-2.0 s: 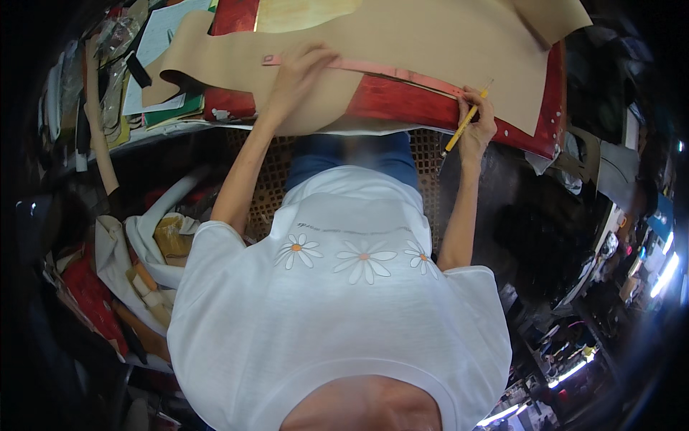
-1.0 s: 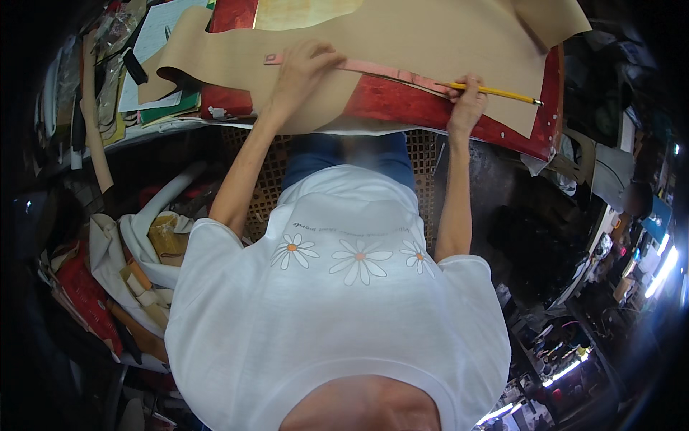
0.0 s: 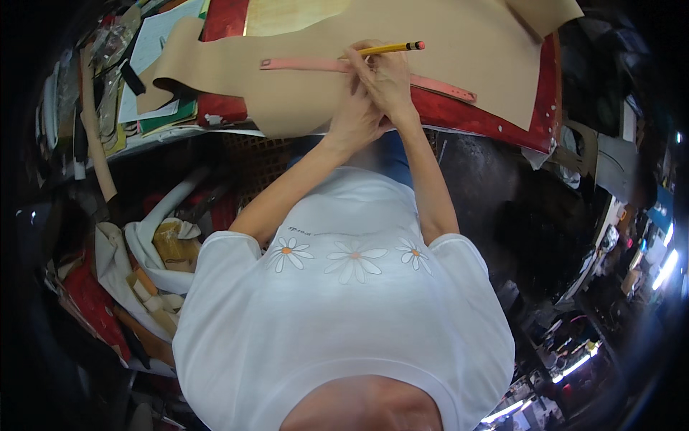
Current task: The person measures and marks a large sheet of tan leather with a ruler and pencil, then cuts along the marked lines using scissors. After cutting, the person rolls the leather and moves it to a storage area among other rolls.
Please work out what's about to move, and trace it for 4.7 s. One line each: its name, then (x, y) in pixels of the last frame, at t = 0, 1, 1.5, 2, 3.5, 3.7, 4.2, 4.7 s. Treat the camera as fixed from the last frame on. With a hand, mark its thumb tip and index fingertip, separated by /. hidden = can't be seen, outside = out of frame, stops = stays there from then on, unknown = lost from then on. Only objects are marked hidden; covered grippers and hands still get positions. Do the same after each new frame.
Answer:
pink strap ruler: (371, 71) (381, 59) (374, 59) (379, 61) (379, 48) (378, 32) stops
yellow pencil: (385, 48) (525, 113) (379, 36) (515, 105) (517, 91) (532, 90) (424, 18) (511, 72)
left hand: (398, 122)/(397, 82) (412, 111)/(408, 68) (407, 110)/(403, 67) (412, 114)/(406, 69) (414, 98)/(410, 55) (410, 83)/(407, 41) (403, 81)/(400, 42) (410, 84)/(407, 44)
right hand: (358, 55)/(362, 53) (514, 89)/(507, 88) (353, 43)/(361, 41) (500, 87)/(495, 90) (501, 74)/(497, 76) (515, 74)/(509, 74) (393, 14)/(396, 17) (489, 55)/(484, 57)

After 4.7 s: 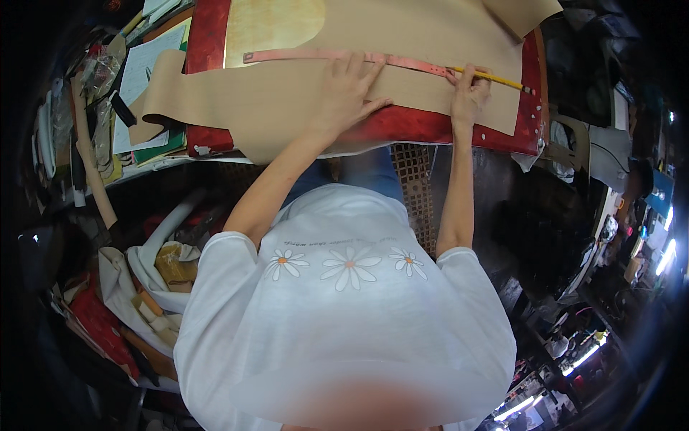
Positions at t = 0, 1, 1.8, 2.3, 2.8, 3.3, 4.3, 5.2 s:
pink strap ruler: (350, 55) (351, 43) (356, 39) (360, 30) (359, 33) (355, 29) (160, 43) (160, 43)
yellow pencil: (491, 78) (367, 18) (510, 69) (430, 19) (483, 45) (504, 44) (189, 20) (154, 43)
left hand: (389, 101)/(383, 60) (381, 88)/(378, 47) (394, 79)/(386, 41) (391, 71)/(388, 38) (397, 74)/(393, 36) (398, 60)/(389, 34) (166, 67)/(154, 72) (321, 35)/outside
right hand: (468, 63)/(462, 65) (343, 23)/(349, 24) (489, 58)/(483, 62) (401, 14)/(403, 17) (457, 35)/(455, 40) (476, 46)/(479, 46) (181, 13)/(162, 17) (382, 123)/(397, 102)

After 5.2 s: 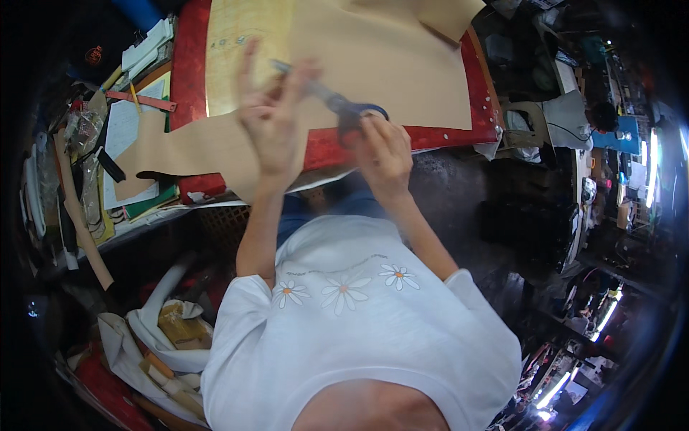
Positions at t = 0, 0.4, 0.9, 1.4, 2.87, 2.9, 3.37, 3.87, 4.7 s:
blue-handled scissors: (336, 102) (439, 184) (430, 146) (429, 136) (427, 103) (427, 103) (439, 74) (436, 76) (420, 76)
large tan leather sheet: (371, 59) (371, 59) (371, 74) (372, 72) (371, 63) stops
left hand: (305, 68)/(263, 41) (406, 133)/(407, 122) (406, 128)/(409, 119) (402, 132)/(409, 122) (403, 129)/(408, 116) (404, 127)/(408, 115) (406, 136)/(406, 128) (404, 140)/(405, 132) (408, 147)/(407, 140)
right hand: (358, 140)/(368, 118) (448, 196)/(430, 209) (428, 165)/(421, 175) (422, 154)/(421, 166) (433, 117)/(423, 134) (439, 112)/(425, 132) (459, 82)/(458, 92) (460, 87)/(465, 85) (436, 91)/(442, 89)

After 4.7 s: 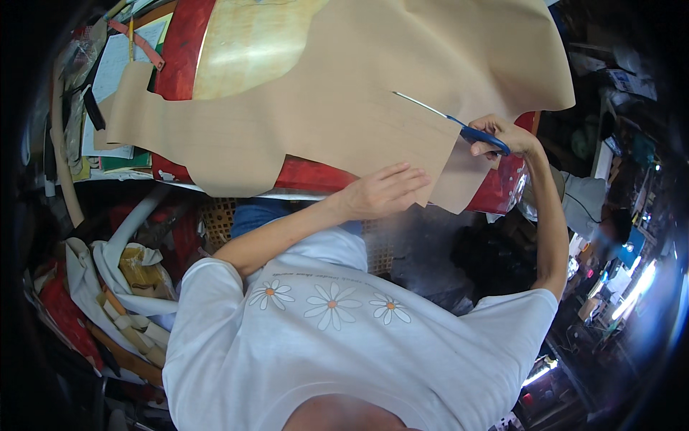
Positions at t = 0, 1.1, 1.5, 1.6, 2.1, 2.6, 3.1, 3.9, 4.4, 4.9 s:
blue-handled scissors: (461, 126) (423, 103) (402, 88) (395, 85) (378, 78) (412, 59) (427, 77) (447, 106) stops
large tan leather sheet: (415, 75) (420, 68) (425, 57) (421, 55) (425, 51) (441, 37) (464, 47) stops
long tan leather cut piece: hidden hidden hidden hidden hidden (221, 180) (316, 119) (171, 142) (215, 106) (216, 120)
left hand: (407, 199)/(408, 194) (403, 203)/(403, 200) (405, 203)/(404, 201) (406, 204)/(405, 201) (407, 206)/(408, 200) (436, 206)/(448, 188) unknown
right hand: (469, 153)/(476, 147) (435, 132)/(432, 126) (411, 116)/(409, 111) (403, 112)/(405, 109) (383, 102)/(406, 101) (420, 92)/(431, 85) (435, 114)/(431, 96) (338, 123)/(367, 99) (416, 108)/(406, 99) (411, 79)/(430, 73)

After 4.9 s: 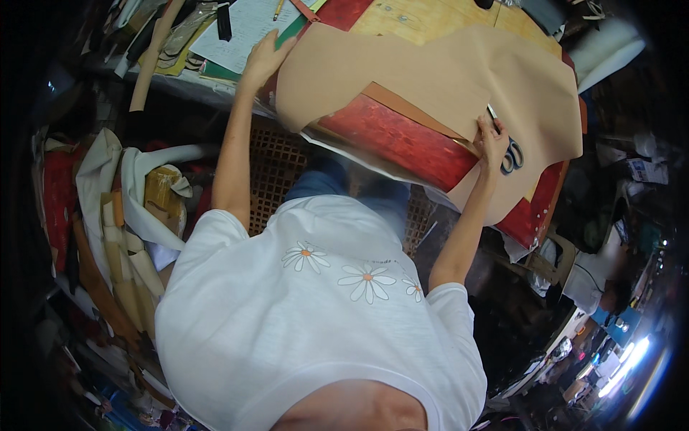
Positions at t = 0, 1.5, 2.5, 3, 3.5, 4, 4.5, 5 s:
blue-handled scissors: (506, 143) (506, 143) (506, 143) (506, 143) (500, 138) (433, 106) (280, 17) (287, 21)
large tan leather sheet: (533, 113) (533, 113) (533, 113) (533, 113) (533, 113) (533, 113) (506, 98) (520, 84)
long tan leather cut piece: (371, 67) (384, 87) (177, 15) (175, 31) (181, 7) stops
left hand: (300, 41)/(287, 31) (394, 101)/(393, 77) (169, 21)/(174, 12) (174, 34)/(164, 25) (286, 10)/outside (454, 118)/(462, 98) (311, 15)/(327, 0) (386, 38)/(376, 27)
right hand: (481, 117)/(492, 120) (408, 97)/(402, 79) (343, 81)/(346, 64) (334, 86)/(341, 69) (494, 143)/(503, 139) (496, 128)/(506, 132) (521, 132)/(528, 145) (530, 132)/(523, 126)

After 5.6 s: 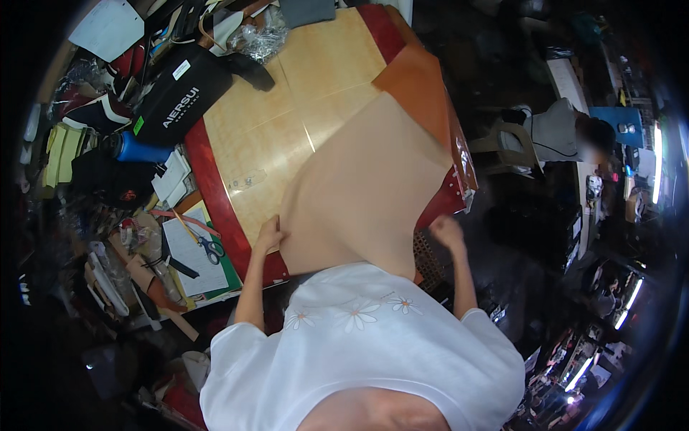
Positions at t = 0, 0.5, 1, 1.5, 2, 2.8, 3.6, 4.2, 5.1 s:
large tan leather sheet: (361, 183) (369, 173) (399, 139) (378, 116) (348, 132) (350, 159) (350, 144) (353, 160) (351, 148)
left hand: (292, 229)/(285, 219) (327, 136)/(325, 137) (336, 153)/(351, 164) (273, 80)/(300, 72) (278, 93)/(255, 76) (299, 224)/(287, 226) (310, 176)/(307, 164) (331, 207)/(335, 193) (337, 179)/(343, 161)
right hand: (428, 222)/(430, 220) (418, 128)/(423, 114) (455, 102)/(449, 101) (476, 79)/(472, 68) (431, 80)/(439, 78) (403, 255)/(403, 252) (401, 158)/(405, 149) (385, 195)/(382, 189) (374, 177)/(373, 167)

